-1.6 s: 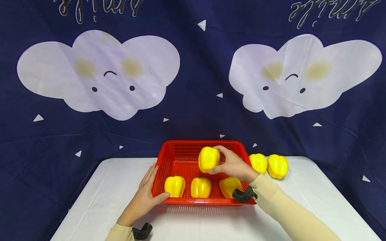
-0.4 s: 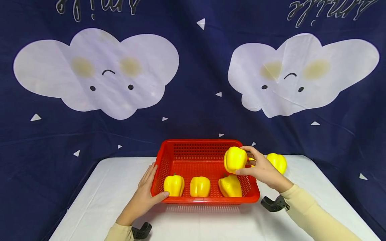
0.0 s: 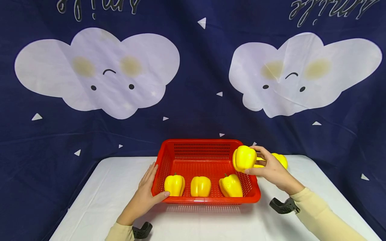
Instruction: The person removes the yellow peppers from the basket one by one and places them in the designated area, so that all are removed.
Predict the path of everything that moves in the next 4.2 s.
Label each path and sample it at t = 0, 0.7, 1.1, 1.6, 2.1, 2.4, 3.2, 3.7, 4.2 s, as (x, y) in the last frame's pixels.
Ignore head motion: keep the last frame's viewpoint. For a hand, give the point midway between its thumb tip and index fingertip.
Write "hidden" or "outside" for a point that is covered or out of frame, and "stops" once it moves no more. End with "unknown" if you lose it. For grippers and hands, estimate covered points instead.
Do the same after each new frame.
yellow bell pepper: (244, 159) (257, 160) (264, 159) (273, 159) (282, 158) (287, 159) (295, 160) (297, 161) (301, 160)
right hand: (248, 159) (261, 160) (269, 159) (278, 158) (288, 159) (292, 159) (300, 160) (302, 161) (304, 160)

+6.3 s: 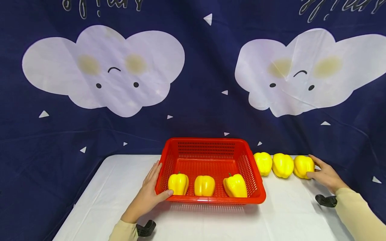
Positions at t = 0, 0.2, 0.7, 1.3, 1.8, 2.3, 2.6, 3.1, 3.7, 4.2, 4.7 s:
right hand: (310, 165) (311, 165) (317, 159) (301, 151) (273, 149) (246, 147) (234, 147) (212, 151) (194, 158) (184, 168) (180, 178)

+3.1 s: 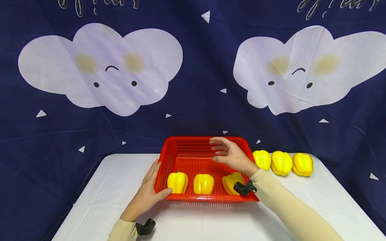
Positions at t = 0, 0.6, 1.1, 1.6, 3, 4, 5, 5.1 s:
yellow bell pepper: (177, 183) (177, 183) (177, 183) (177, 183) (177, 181) (177, 182) (179, 174) (180, 173)
right hand: (211, 150) (193, 157) (183, 167) (179, 176) (178, 184) (179, 185) (180, 176) (181, 174)

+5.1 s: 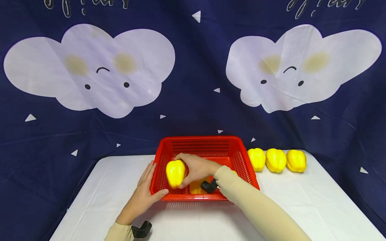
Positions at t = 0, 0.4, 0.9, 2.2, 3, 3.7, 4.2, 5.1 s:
yellow bell pepper: (176, 173) (180, 170) (189, 168) (225, 175) (248, 177) (262, 174) (270, 172) (271, 174)
right hand: (176, 175) (181, 170) (190, 169) (228, 175) (253, 176) (267, 175) (275, 173) (274, 174)

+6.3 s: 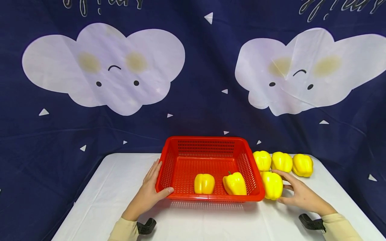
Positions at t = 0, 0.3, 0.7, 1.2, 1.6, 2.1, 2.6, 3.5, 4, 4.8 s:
right hand: (274, 185) (273, 186) (272, 186) (272, 186) (272, 186) (273, 185) (274, 176) (249, 160) (230, 155) (208, 166)

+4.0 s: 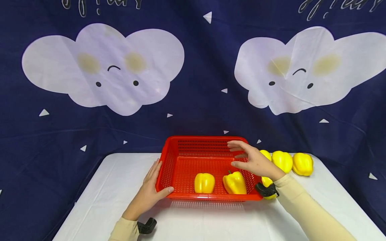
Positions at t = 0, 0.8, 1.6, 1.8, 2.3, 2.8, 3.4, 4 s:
yellow bell pepper: (204, 183) (204, 183) (204, 183) (204, 183) (202, 182) (201, 183) (200, 180) (203, 172)
right hand: (230, 154) (208, 165) (205, 182) (204, 183) (204, 184) (203, 187) (202, 184) (204, 174)

